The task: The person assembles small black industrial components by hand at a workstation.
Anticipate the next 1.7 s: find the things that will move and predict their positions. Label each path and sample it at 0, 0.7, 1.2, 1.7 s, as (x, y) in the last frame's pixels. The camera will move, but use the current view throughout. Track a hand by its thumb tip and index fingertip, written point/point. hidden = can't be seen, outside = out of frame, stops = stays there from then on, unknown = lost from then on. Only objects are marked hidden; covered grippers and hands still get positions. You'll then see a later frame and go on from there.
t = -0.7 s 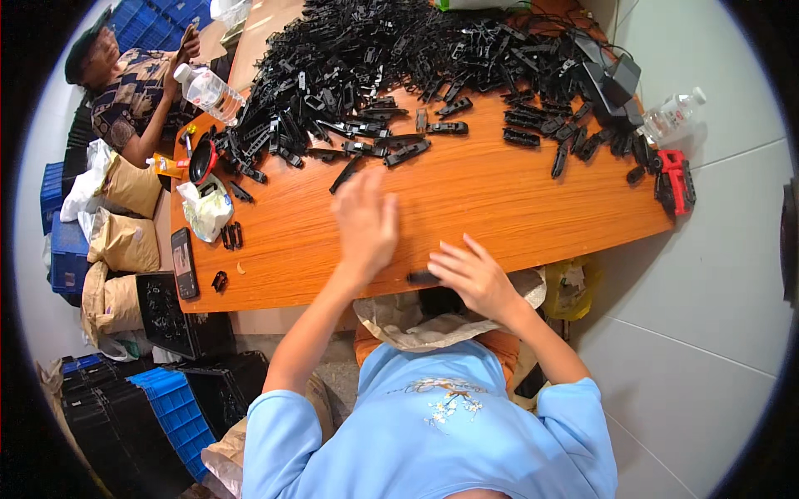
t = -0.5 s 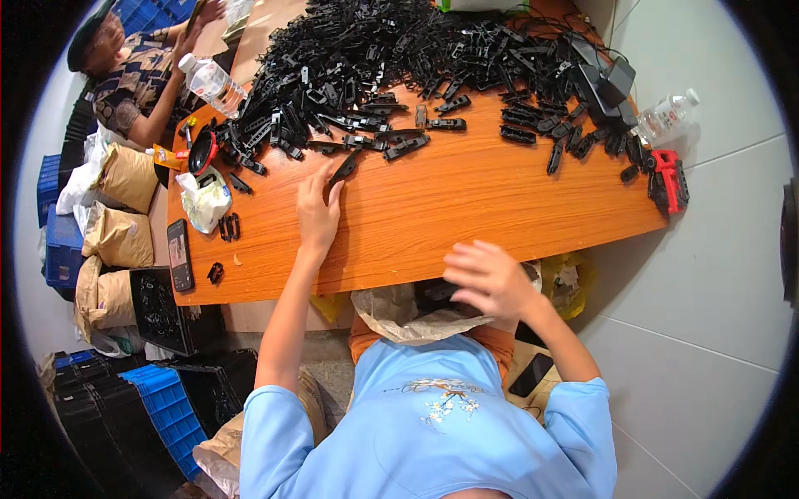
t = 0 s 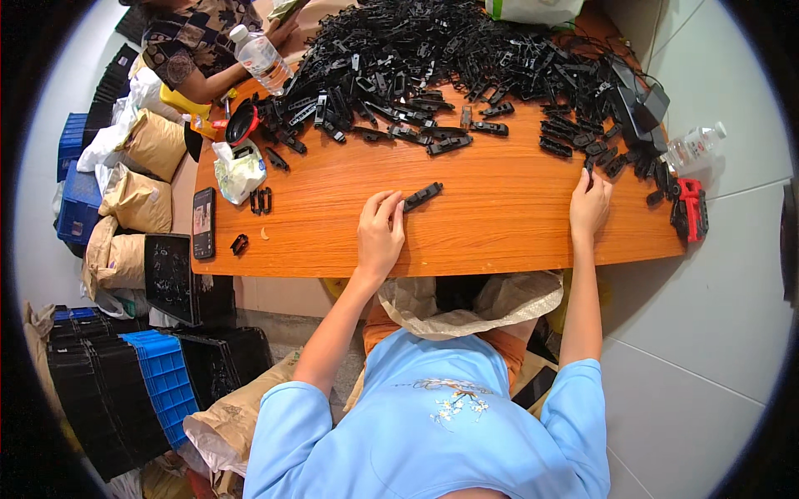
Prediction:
long black plastic clip body: (422, 196) (441, 220) hidden hidden
narrow black plastic lever piece: (589, 166) (465, 220) hidden hidden
left hand: (403, 209)/(400, 197) (437, 232)/(429, 183) (462, 198)/(462, 184) (465, 192)/(462, 174)
right hand: (585, 172)/(589, 176) (466, 237)/(450, 215) (465, 243)/(454, 228) (471, 241)/(459, 225)

